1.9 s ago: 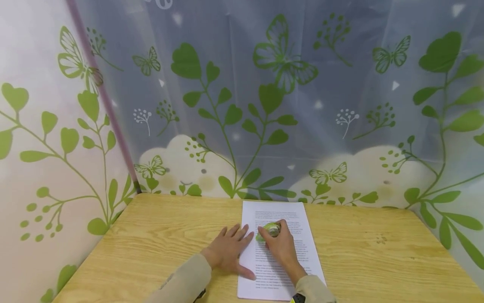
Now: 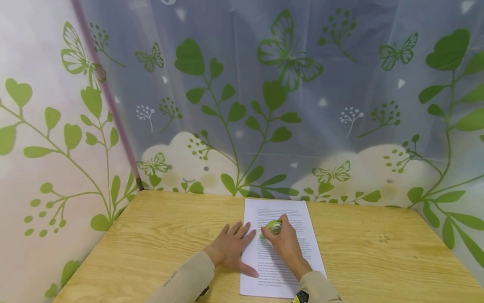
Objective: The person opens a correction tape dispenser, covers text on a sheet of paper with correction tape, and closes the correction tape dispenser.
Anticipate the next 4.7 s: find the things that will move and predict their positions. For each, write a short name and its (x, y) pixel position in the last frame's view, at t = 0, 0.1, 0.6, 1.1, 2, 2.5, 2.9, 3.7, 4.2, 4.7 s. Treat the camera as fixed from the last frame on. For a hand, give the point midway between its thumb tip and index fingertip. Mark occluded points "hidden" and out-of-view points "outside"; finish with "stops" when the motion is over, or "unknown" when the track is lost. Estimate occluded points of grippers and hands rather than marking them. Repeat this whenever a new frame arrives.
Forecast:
green correction tape dispenser: (273, 228) (273, 228) (276, 228) (279, 228) (284, 228) (289, 229) (292, 229) (297, 229) (300, 229) (304, 230)
right hand: (268, 222) (268, 223) (271, 222) (273, 223) (278, 223) (283, 224) (285, 224) (291, 225) (293, 225) (296, 225)

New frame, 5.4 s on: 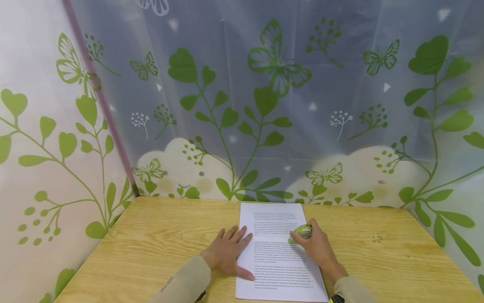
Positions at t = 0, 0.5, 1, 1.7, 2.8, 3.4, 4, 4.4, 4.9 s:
green correction tape dispenser: (302, 232) (305, 232) (308, 232) (313, 233) (316, 232) (323, 232) (275, 230) (271, 232) (268, 233)
right hand: (295, 227) (297, 227) (300, 228) (304, 228) (308, 228) (314, 221) (270, 222) (265, 225) (264, 225)

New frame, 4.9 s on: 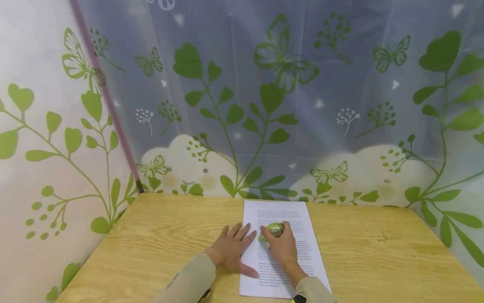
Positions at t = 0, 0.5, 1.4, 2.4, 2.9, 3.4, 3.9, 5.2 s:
green correction tape dispenser: (272, 231) (271, 231) (274, 230) (280, 231) (283, 231) (286, 231) (290, 232) (298, 232)
right hand: (268, 223) (267, 223) (268, 224) (273, 225) (277, 226) (280, 227) (283, 227) (290, 228)

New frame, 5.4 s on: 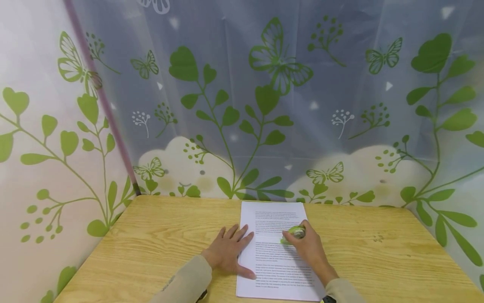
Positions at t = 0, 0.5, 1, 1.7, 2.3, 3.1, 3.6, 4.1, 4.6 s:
green correction tape dispenser: (296, 232) (299, 233) (303, 233) (309, 233) (314, 234) (319, 234) stops
right hand: (288, 228) (291, 228) (295, 229) (301, 229) (305, 229) (310, 229) stops

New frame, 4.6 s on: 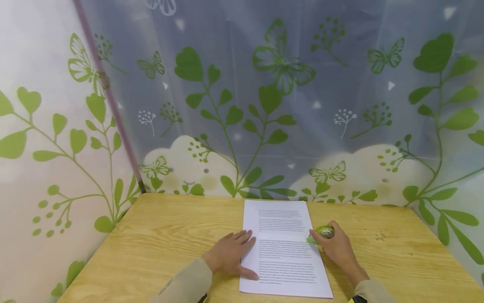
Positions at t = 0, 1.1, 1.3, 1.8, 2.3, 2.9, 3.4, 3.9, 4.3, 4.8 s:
green correction tape dispenser: (323, 232) (275, 231) (274, 232) (273, 231) (271, 231) (273, 230) (278, 230) (282, 231) (285, 231) (288, 232)
right hand: (314, 227) (271, 223) (268, 225) (267, 224) (266, 224) (267, 226) (271, 227) (275, 227) (278, 228) (281, 228)

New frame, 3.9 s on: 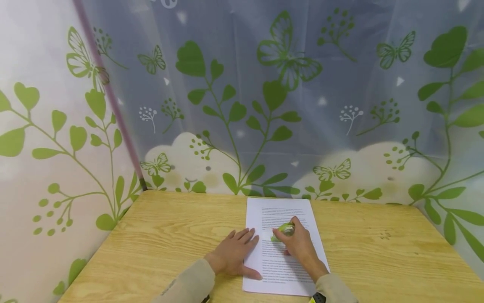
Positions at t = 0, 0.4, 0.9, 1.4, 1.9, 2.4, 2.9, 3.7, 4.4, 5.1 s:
green correction tape dispenser: (285, 230) (289, 230) (292, 231) (296, 231) (298, 231) (303, 231) (304, 232) (308, 231) (314, 232) (318, 233)
right hand: (278, 226) (281, 226) (284, 226) (288, 227) (291, 227) (295, 228) (296, 227) (300, 227) (305, 227) (309, 227)

